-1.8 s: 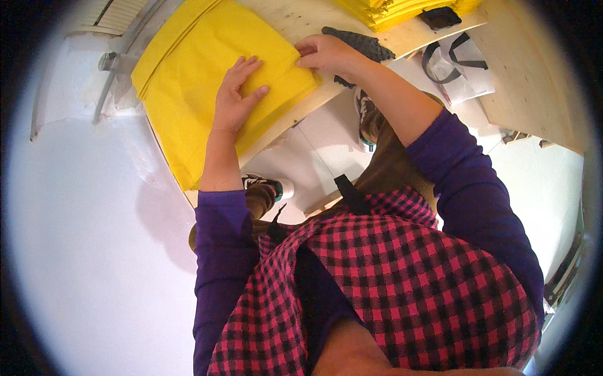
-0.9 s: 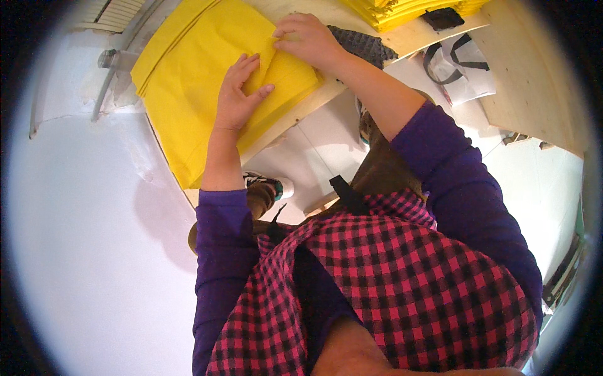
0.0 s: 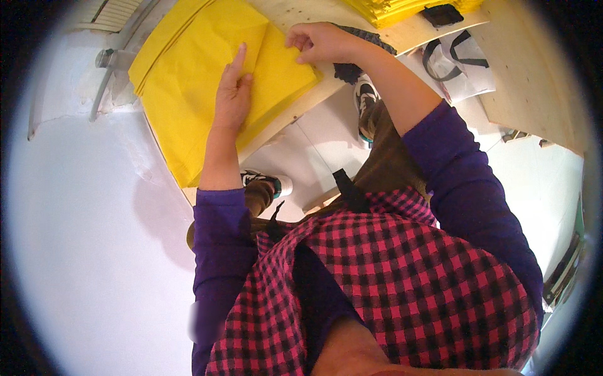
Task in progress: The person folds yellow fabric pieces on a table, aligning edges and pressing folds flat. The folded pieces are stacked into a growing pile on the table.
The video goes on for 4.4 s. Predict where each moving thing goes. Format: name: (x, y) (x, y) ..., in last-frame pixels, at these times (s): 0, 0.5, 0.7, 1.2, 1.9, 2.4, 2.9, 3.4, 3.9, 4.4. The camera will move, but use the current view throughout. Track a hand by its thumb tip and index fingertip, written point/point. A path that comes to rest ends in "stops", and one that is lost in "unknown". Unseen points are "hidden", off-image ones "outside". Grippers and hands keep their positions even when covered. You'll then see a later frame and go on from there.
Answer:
left hand: (249, 76)/(245, 49) (266, 82)/(263, 60) (266, 83)/(263, 60) (265, 81)/(263, 60) (257, 77)/(257, 61) (255, 76)/(235, 46) (253, 77)/(244, 46) (253, 75)/(235, 44) (251, 74)/(234, 44) (254, 79)/(237, 48)
right hand: (298, 63)/(288, 47) (297, 52)/(294, 42) (329, 42)/(331, 30) (339, 34)/(344, 30) (286, 42)/(291, 39) (275, 50)/(269, 40) (293, 54)/(291, 48) (286, 46)/(284, 38) (284, 53)/(285, 46) (285, 40)/(285, 34)

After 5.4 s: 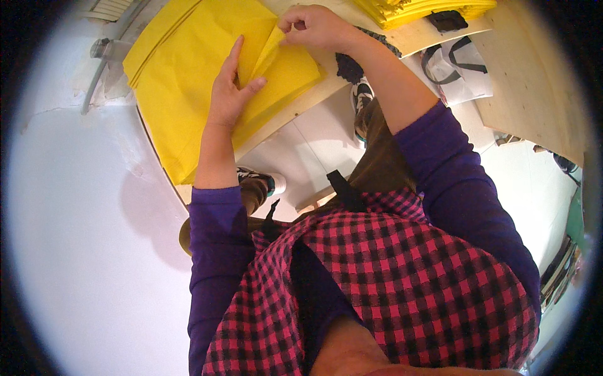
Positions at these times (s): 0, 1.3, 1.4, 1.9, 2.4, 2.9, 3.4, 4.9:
right hand: (279, 40)/(278, 32) (296, 53)/(296, 49) (295, 52)/(296, 49) (278, 43)/(278, 36) (281, 33)/(282, 27) (302, 60)/(302, 55) (285, 49)/(285, 42) (303, 61)/(301, 56)

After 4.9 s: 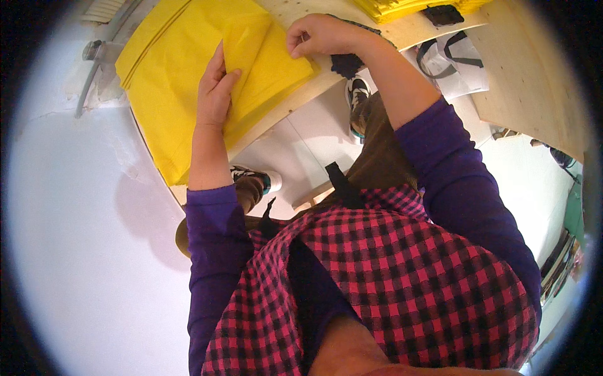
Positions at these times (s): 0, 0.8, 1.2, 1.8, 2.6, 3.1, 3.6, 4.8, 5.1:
right hand: (296, 57)/(294, 52) (293, 54)/(294, 51) (277, 45)/(277, 41) (272, 42)/(269, 35) (277, 40)/(267, 36) (260, 43)/(255, 37) (244, 38)/(236, 30) (294, 54)/(296, 50) (284, 48)/(285, 43)

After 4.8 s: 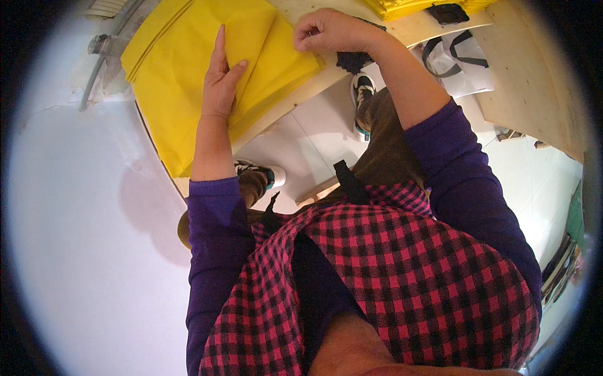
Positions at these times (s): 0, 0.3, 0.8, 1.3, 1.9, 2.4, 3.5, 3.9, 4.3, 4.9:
right hand: (300, 49)/(302, 45) (290, 43)/(291, 38) (276, 39)/(273, 38) (255, 24)/(247, 25) (306, 53)/(294, 39) (306, 60)/(302, 53) (301, 59)/(301, 51) (339, 35)/(350, 26) (347, 34)/(350, 30) (304, 55)/(301, 47)

